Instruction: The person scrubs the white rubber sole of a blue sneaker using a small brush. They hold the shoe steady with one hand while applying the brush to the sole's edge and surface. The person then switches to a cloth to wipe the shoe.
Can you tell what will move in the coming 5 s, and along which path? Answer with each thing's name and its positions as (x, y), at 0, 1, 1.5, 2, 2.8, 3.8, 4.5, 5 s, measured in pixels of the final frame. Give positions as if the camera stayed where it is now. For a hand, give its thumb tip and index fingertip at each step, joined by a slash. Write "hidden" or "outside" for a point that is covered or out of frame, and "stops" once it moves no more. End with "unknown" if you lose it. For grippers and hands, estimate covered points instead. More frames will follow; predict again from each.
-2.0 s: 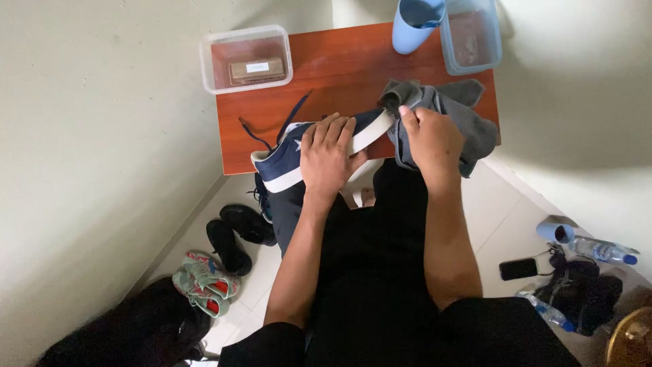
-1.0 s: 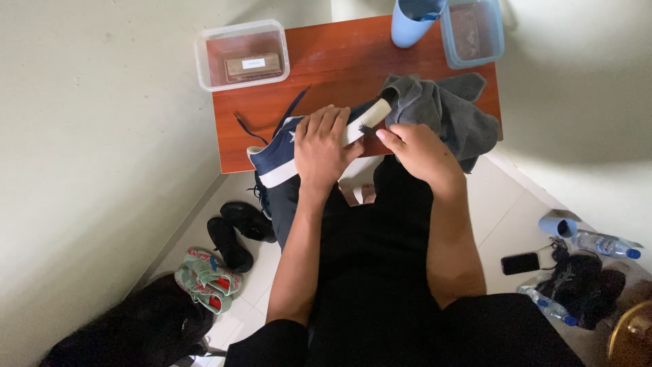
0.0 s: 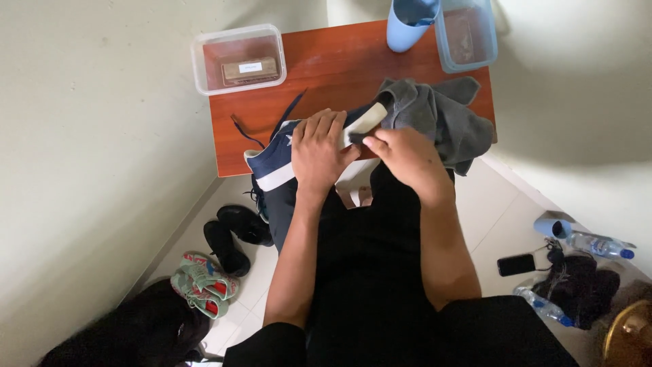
navy sneaker with white sole: (304, 147) (305, 148) (304, 148) (305, 148) (307, 148) (309, 161) (306, 150) (306, 148)
small black brush: (359, 139) (392, 111) (390, 113) (389, 114) (394, 109) (392, 121) (374, 127) (381, 119)
left hand: (355, 141)/(343, 114) (358, 142)/(345, 117) (359, 142)/(344, 117) (358, 141)/(343, 118) (356, 142)/(345, 118) (365, 155)/(356, 134) (361, 142)/(345, 121) (362, 141)/(344, 120)
right hand: (366, 133)/(386, 157) (398, 108)/(412, 140) (396, 109)/(401, 135) (394, 115)/(400, 140) (401, 106)/(411, 137) (396, 119)/(419, 148) (380, 126)/(401, 153) (389, 118)/(409, 147)

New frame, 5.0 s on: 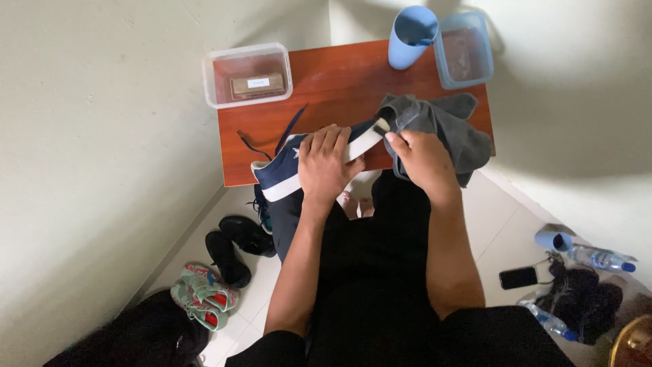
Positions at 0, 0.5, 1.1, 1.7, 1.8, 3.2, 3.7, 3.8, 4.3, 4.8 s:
small black brush: (382, 131) (377, 134) (371, 138) (374, 134) (364, 142) (380, 130) (392, 124) (384, 126) (382, 129) (385, 124)
left hand: (364, 152)/(346, 132) (363, 152)/(347, 132) (361, 153)/(347, 132) (360, 152)/(346, 131) (362, 153)/(346, 131) (363, 151)/(346, 130) (360, 151)/(346, 131) (361, 150)/(345, 130) (353, 158)/(348, 130) (351, 156)/(346, 129)
right hand: (390, 130)/(409, 158) (384, 134)/(401, 163) (378, 137)/(393, 165) (379, 134)/(392, 159) (370, 143)/(387, 166) (384, 133)/(401, 157) (398, 127)/(408, 149) (390, 131)/(400, 151) (391, 134)/(399, 147) (390, 127)/(402, 150)

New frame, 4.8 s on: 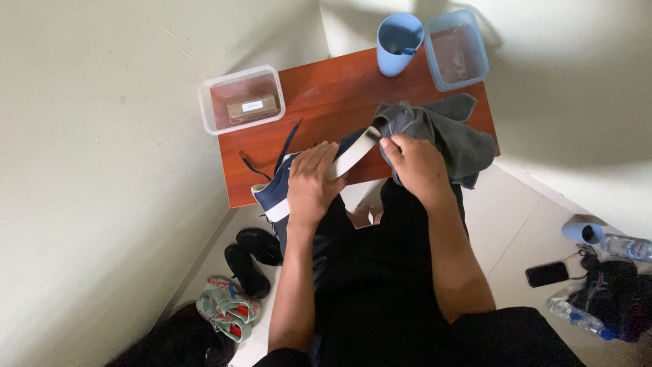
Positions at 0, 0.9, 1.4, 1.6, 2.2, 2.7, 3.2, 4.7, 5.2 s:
small black brush: (377, 138) (365, 147) (374, 141) (368, 144) (349, 159) (378, 138) (364, 150) (354, 156) (386, 129)
right hand: (382, 140)/(397, 162) (374, 150)/(394, 167) (382, 145)/(401, 165) (375, 149)/(395, 166) (355, 162)/(373, 177) (388, 138)/(402, 157) (370, 151)/(380, 160) (360, 161)/(374, 170) (389, 132)/(401, 146)

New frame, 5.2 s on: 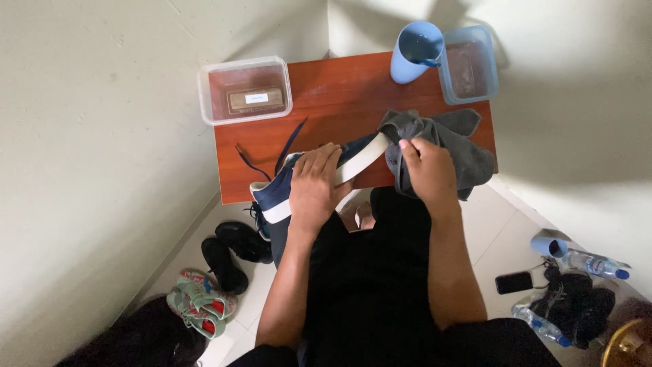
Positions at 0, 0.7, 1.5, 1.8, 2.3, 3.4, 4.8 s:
small black brush: (395, 139) (393, 137) (364, 162) (384, 144) (379, 146) (376, 139) (393, 151)
right hand: (400, 142)/(408, 156) (398, 141)/(402, 161) (370, 164)/(380, 178) (386, 155)/(397, 172) (381, 150)/(397, 167) (381, 138)/(401, 162) (402, 148)/(419, 174)

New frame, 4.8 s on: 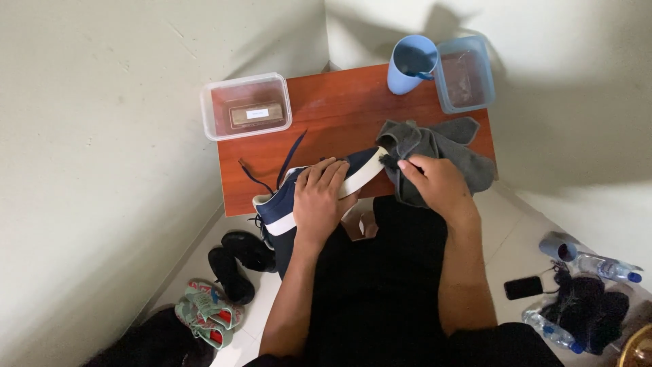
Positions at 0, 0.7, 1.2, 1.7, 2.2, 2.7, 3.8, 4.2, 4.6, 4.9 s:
small black brush: (391, 162) (379, 165) (371, 169) (355, 183) (357, 181) (368, 176) (389, 159) (370, 170) (367, 169) (393, 151)
right hand: (401, 159)/(418, 185) (386, 165)/(401, 185) (380, 168)/(388, 183) (364, 183)/(382, 199) (364, 184)/(381, 195) (379, 178)/(393, 191) (397, 163)/(409, 180) (374, 174)/(388, 186) (373, 175)/(386, 188) (399, 157)/(412, 173)

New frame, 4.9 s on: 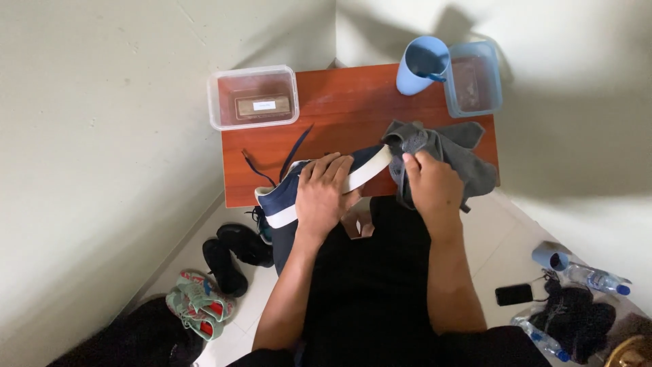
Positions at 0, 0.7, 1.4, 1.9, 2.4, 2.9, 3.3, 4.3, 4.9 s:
small black brush: (398, 151) (379, 160) (378, 165) (392, 154) (369, 176) (374, 176) (392, 157) (377, 172) (359, 183)
right hand: (404, 157)/(416, 173) (385, 168)/(396, 179) (382, 173)/(390, 180) (398, 158)/(405, 165) (374, 185)/(385, 181) (383, 187)/(389, 189) (397, 165)/(403, 166) (388, 179)/(393, 187) (370, 189)/(371, 192)

